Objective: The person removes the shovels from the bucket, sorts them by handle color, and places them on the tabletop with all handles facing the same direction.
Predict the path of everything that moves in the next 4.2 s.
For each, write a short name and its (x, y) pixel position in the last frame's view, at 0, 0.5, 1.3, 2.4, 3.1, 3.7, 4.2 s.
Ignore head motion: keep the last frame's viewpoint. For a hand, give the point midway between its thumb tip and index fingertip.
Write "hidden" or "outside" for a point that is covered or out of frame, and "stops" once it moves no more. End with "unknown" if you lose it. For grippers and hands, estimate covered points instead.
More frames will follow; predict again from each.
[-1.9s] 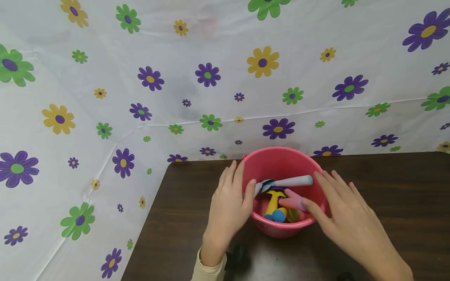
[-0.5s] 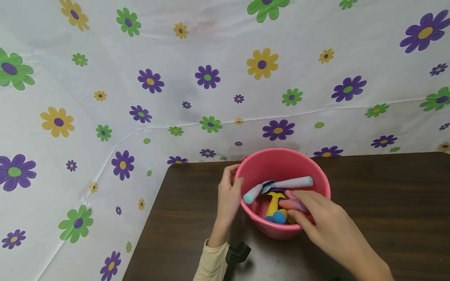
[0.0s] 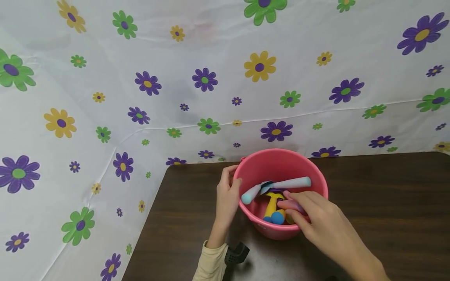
purple toy shovel with pink handle: (282, 204) (281, 203) (282, 205) (284, 204) (289, 199) (294, 196) (303, 191)
right hand: (287, 208) (283, 206) (283, 208) (294, 202) (306, 195) (317, 193) (331, 188)

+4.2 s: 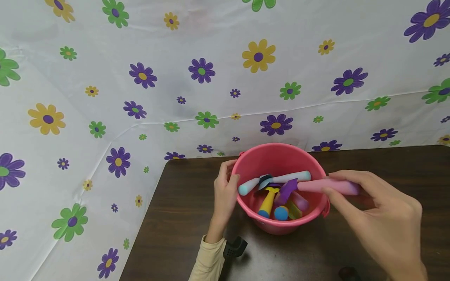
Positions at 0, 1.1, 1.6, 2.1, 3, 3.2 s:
purple toy shovel with pink handle: (302, 187) hidden hidden (383, 156) (372, 158) (367, 160)

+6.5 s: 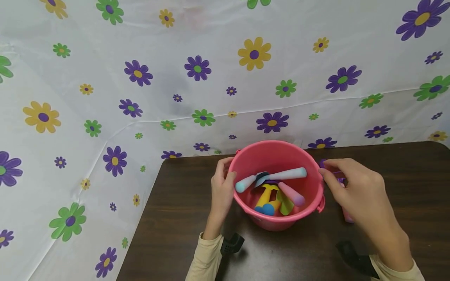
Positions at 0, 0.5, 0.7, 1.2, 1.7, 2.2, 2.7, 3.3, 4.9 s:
purple toy shovel with pink handle: (281, 185) (281, 185) (281, 185) (281, 185) (282, 186) (282, 187) (282, 184) (281, 184) (299, 177)
right hand: (325, 172) (298, 188) (286, 191) (284, 192) (283, 201) (286, 202) (285, 198) (284, 197) (318, 181)

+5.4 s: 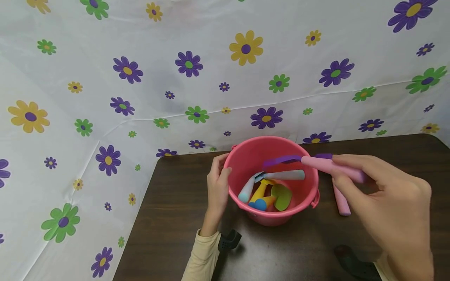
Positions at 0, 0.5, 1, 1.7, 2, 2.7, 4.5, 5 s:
purple toy shovel with pink handle: (307, 161) (340, 147) (357, 144) (378, 140) (375, 143) (373, 149) hidden hidden
right hand: (336, 166) (378, 156) unknown

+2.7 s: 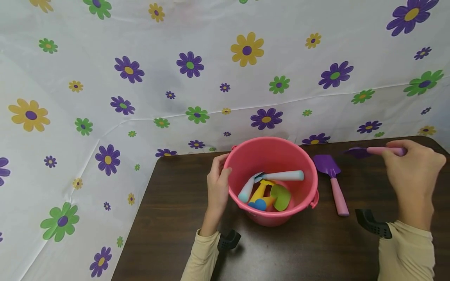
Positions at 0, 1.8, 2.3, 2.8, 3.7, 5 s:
purple toy shovel with pink handle: (371, 150) hidden hidden (352, 185) stops

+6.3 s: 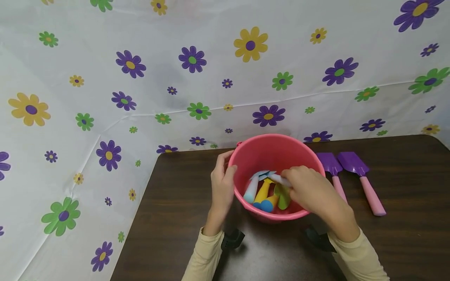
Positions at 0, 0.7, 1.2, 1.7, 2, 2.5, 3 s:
toy shovel with light blue handle: (274, 177) (271, 174) (272, 174) (275, 171) (279, 169) (289, 169) (298, 171)
right hand: (284, 190) (275, 179) (278, 179) (287, 174) (294, 172) (305, 173) (316, 173)

